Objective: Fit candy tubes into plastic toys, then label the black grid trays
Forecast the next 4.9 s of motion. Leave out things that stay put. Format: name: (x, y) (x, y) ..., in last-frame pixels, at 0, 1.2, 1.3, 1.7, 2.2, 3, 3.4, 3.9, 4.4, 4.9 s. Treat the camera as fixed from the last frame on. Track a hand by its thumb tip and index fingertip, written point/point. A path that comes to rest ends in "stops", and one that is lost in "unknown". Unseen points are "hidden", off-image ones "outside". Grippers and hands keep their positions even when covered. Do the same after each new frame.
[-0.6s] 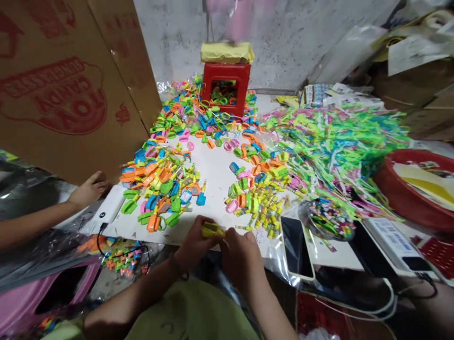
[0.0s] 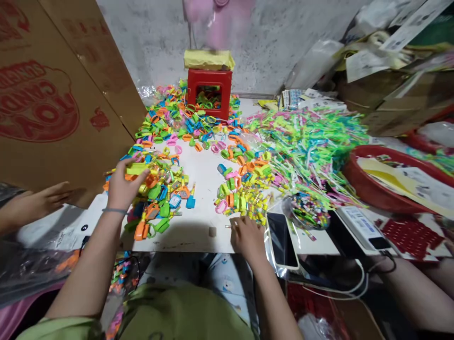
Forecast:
pink plastic toy watch: (221, 206) (211, 223) (211, 225) (211, 228) (195, 231) hidden hidden hidden hidden hidden
yellow candy tube: hidden (230, 230) (231, 232) (228, 229) (210, 237) hidden hidden hidden hidden hidden
green plastic toy watch: (222, 191) (222, 191) (222, 191) (222, 191) (222, 191) (221, 192) (211, 215) (206, 223) (203, 233) (205, 236)
yellow candy tube: hidden hidden hidden hidden hidden (220, 217) (231, 226) (212, 240) (219, 234) (218, 236)
left hand: (150, 172)/(139, 160) (219, 232)/(217, 216) (219, 235)/(218, 216) (219, 237)/(217, 219) (202, 230)/(200, 222) (226, 198)/(224, 186) (215, 220)/(216, 206) (212, 238)/(207, 219) (218, 243)/(215, 224) (217, 246)/(214, 226)
right hand: (234, 225)/(232, 222) (232, 232)/(228, 226) (231, 233)/(228, 228) (232, 232)/(227, 229) (215, 238)/(216, 232) (223, 217)/(221, 216) (231, 228)/(229, 222) (219, 243)/(216, 239) (226, 238)/(222, 234) (223, 241)/(219, 241)

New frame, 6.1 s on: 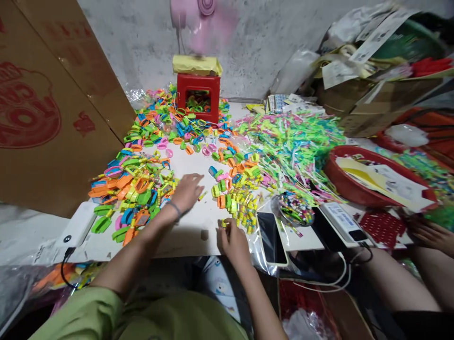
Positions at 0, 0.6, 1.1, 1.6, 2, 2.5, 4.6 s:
yellow plastic toy watch: (216, 191) (211, 198) (206, 222) (207, 228) (207, 226) (205, 229) (119, 202)
yellow candy tube: (224, 224) (227, 228) (224, 228) (222, 232) (224, 236) (220, 233) (140, 196)
left hand: (201, 185)/(202, 175) (214, 204)/(214, 193) (211, 230)/(212, 215) (212, 236)/(210, 221) (212, 235)/(210, 220) (211, 238)/(209, 224) (137, 201)/(131, 188)
right hand: (222, 228)/(224, 224) (229, 230)/(225, 226) (224, 231)/(223, 225) (225, 235)/(221, 233) (224, 238)/(221, 235) (221, 239)/(219, 235) (211, 237)/(209, 225)

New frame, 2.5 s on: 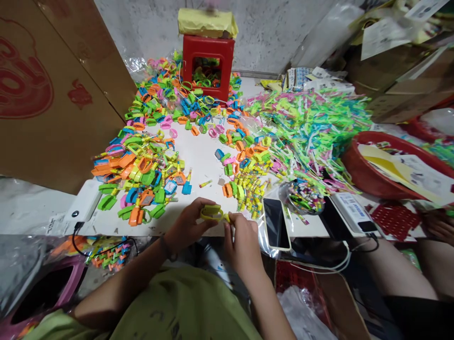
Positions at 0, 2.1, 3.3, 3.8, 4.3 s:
yellow plastic toy watch: (211, 212) (122, 181) hidden hidden hidden
yellow candy tube: (226, 217) (142, 175) hidden hidden hidden
left hand: (217, 222)/(215, 207) (139, 181)/(133, 167) unknown
right hand: (227, 222)/(225, 219) (216, 220)/(214, 208) (194, 231)/(192, 201) (244, 211)/(243, 205) (223, 221)/(221, 213)

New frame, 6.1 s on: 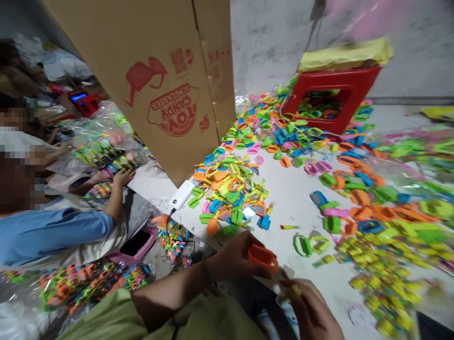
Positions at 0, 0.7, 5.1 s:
orange plastic toy watch: (262, 258) (279, 267) (181, 276)
yellow candy tube: (291, 291) (292, 281) (198, 277)
left hand: (275, 286)/(259, 252) (279, 284)/(270, 252) unknown
right hand: (288, 290)/(281, 282) (298, 290)/(296, 282) (191, 278)/(192, 277)

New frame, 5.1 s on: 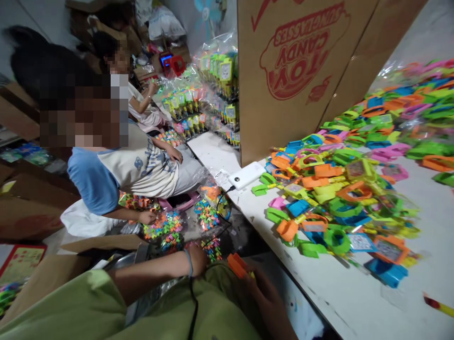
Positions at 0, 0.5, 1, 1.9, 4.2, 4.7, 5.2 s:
orange plastic toy watch: (238, 265) (237, 265) (238, 265) (264, 271) (247, 205) hidden hidden
yellow candy tube: (251, 277) (251, 276) (252, 276) (288, 296) hidden hidden hidden
right hand: (245, 274)/(239, 268) (245, 274)/(239, 273) (247, 273)/(242, 273) (293, 302)/(289, 293) unknown

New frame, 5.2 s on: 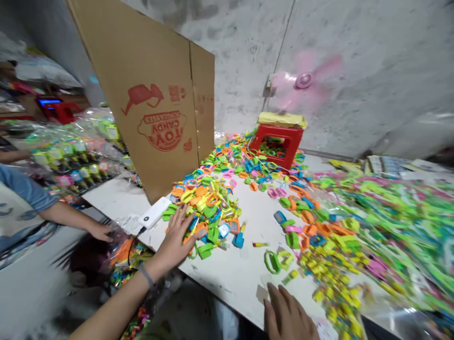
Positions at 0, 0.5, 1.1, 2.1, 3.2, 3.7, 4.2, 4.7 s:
green plastic toy watch: (272, 262) (273, 264) (240, 273) (227, 279) (214, 291) (218, 293) (212, 297) (178, 210)
yellow candy tube: (290, 277) (287, 280) (282, 285) (249, 297) (226, 307) (231, 302) (223, 314) hidden
left hand: (196, 233)/(196, 213) (224, 287)/(234, 272) (246, 284)/(251, 259) (239, 296)/(236, 269) (224, 306)/(221, 289) (223, 318)/(225, 284) (221, 309)/(219, 300) (180, 213)/(177, 200)
right hand: (269, 299)/(270, 285) (280, 279)/(283, 268) (274, 277)/(270, 269) (254, 305)/(248, 296) (226, 310)/(224, 304) (237, 312)/(232, 305) (225, 313)/(224, 330) (293, 311)/(294, 292)

